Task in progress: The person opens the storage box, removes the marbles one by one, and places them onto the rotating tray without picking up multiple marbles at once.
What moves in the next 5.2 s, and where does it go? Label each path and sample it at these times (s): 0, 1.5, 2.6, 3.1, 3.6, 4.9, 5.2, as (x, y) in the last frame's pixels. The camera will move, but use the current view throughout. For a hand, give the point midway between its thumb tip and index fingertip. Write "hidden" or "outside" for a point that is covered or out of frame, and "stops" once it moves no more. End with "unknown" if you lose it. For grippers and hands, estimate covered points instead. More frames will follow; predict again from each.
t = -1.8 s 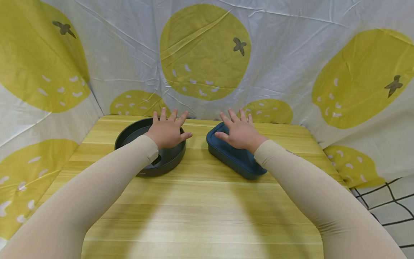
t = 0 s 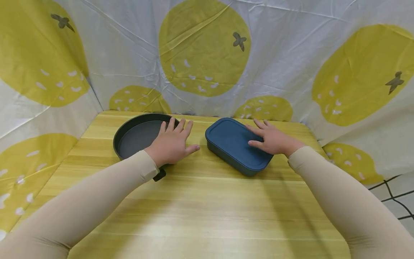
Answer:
blue rectangular storage box: (235, 153) (230, 149) (228, 145) stops
blue box lid: (238, 143) (230, 140) (228, 136) stops
left hand: (200, 134) (214, 155) unknown
right hand: (251, 134) (243, 145) (229, 158) (228, 160) (224, 161) (225, 157) (225, 155)

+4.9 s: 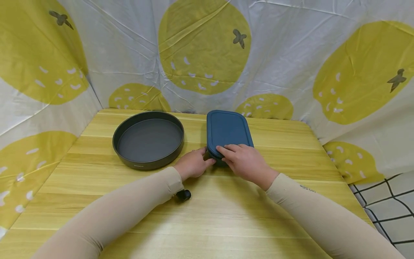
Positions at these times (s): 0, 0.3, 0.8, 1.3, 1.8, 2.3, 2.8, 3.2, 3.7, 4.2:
blue box lid: (229, 133) (229, 131) (232, 127) (238, 119) (244, 112) (252, 121) (258, 130) (259, 132) (263, 131) (266, 134)
right hand: (224, 156) (225, 153) (229, 147) (241, 138) (254, 134) (264, 133) (273, 135) (275, 137) (281, 139) (285, 144)

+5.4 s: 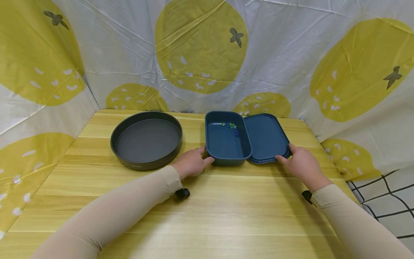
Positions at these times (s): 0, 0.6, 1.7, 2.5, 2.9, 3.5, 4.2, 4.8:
right hand: (289, 151) (288, 155) (262, 131) (232, 113) (225, 112) (227, 121) (227, 125) (218, 131)

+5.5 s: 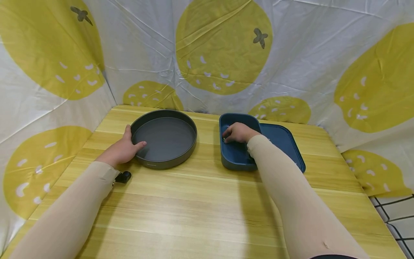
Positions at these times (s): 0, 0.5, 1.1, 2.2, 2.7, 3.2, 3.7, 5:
yellow-green glass marble: (224, 139) (225, 134) (210, 124) (156, 125) stops
right hand: (228, 140) (227, 135) (212, 124) (224, 124) (234, 132) (231, 132) (227, 138) (211, 126)

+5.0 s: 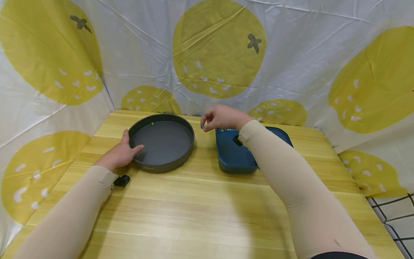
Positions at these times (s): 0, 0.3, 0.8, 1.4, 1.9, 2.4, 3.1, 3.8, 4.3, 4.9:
blue glass marble: (203, 127) (186, 132) (149, 132) stops
dark blue glass marble: hidden hidden hidden hidden hidden hidden hidden (223, 135) (207, 131) (147, 141)
right hand: (208, 129) (189, 133) (203, 128) (232, 137) (228, 135) (224, 139) (223, 143) (225, 138) (208, 131) (186, 136)

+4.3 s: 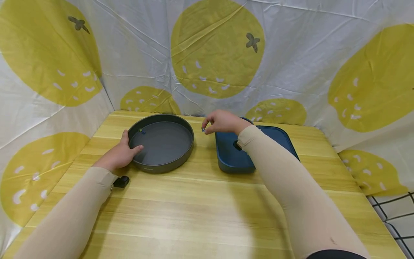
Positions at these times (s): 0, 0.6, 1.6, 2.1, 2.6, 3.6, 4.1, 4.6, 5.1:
dark blue glass marble: (204, 130) (143, 141) stops
green glass marble: hidden hidden (220, 131) (220, 131) (219, 139) (219, 148) (221, 139) (194, 135) (171, 154)
right hand: (207, 131) (185, 136) (230, 135) (226, 136) (223, 140) (224, 149) (225, 141) (198, 137) (184, 135)

